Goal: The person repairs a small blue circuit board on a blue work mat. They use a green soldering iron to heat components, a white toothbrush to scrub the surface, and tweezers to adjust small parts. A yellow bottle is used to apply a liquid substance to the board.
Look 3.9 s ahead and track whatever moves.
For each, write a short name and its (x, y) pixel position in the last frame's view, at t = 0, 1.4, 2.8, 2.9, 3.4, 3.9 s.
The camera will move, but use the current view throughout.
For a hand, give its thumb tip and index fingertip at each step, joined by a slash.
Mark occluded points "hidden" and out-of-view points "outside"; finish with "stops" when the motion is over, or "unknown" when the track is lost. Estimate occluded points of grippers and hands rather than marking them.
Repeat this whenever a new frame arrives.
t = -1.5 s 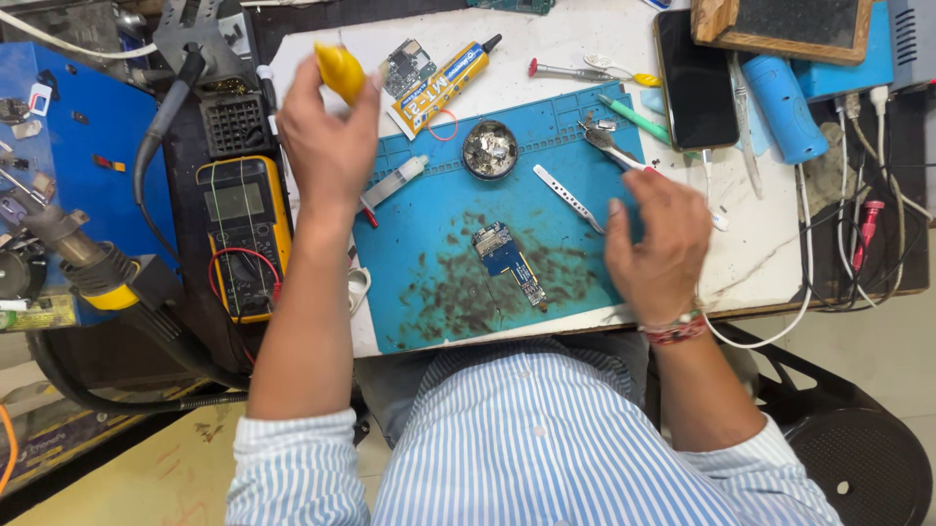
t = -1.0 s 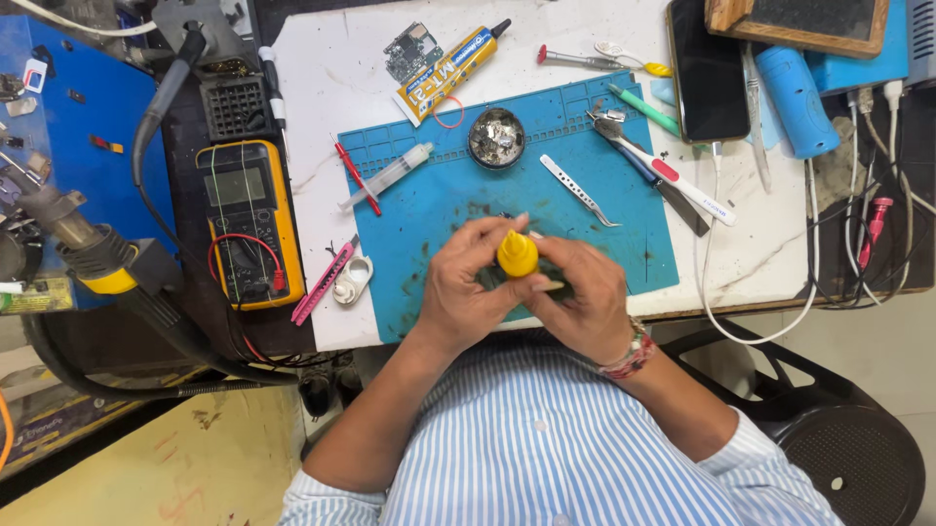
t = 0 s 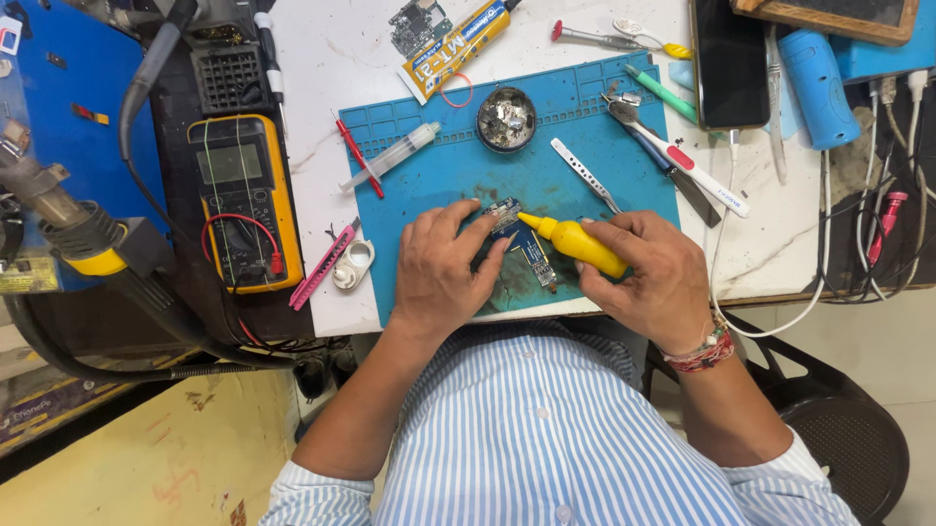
left hand: (502, 245)/(492, 217) (503, 246)/(491, 215) (501, 246)/(491, 216) (501, 246)/(491, 216) (501, 245)/(491, 218) (519, 261)/(501, 229)

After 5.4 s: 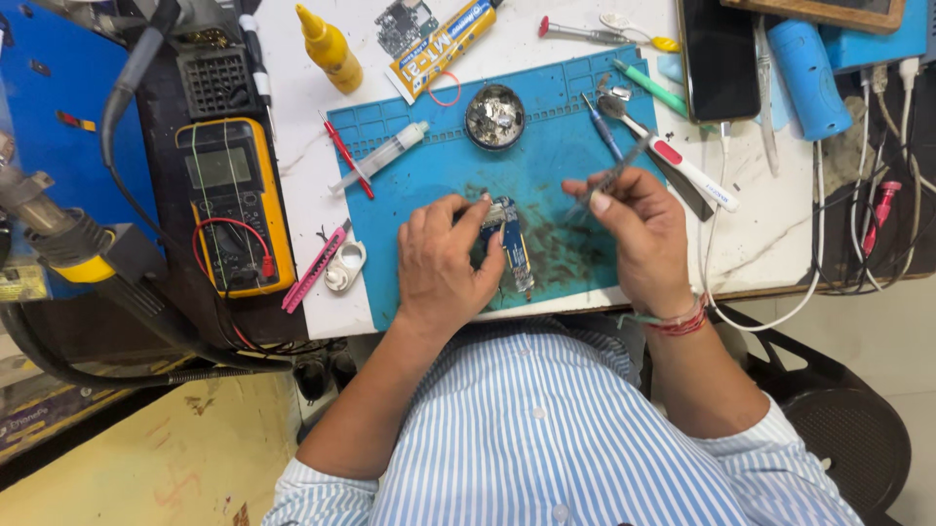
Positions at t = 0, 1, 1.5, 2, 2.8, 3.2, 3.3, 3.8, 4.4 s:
perforated metal tweezers: (617, 169) (574, 236) (556, 238) (558, 239) (556, 239) (553, 242) (553, 239) (557, 236) (557, 233)
right hand: (596, 199)/(596, 183) (543, 232)/(552, 218) (532, 230)/(537, 222) (531, 235)/(535, 226) (530, 233)/(534, 225) (529, 237)/(532, 229) (529, 235)/(533, 227) (533, 228)/(538, 220) (534, 225)/(537, 216)

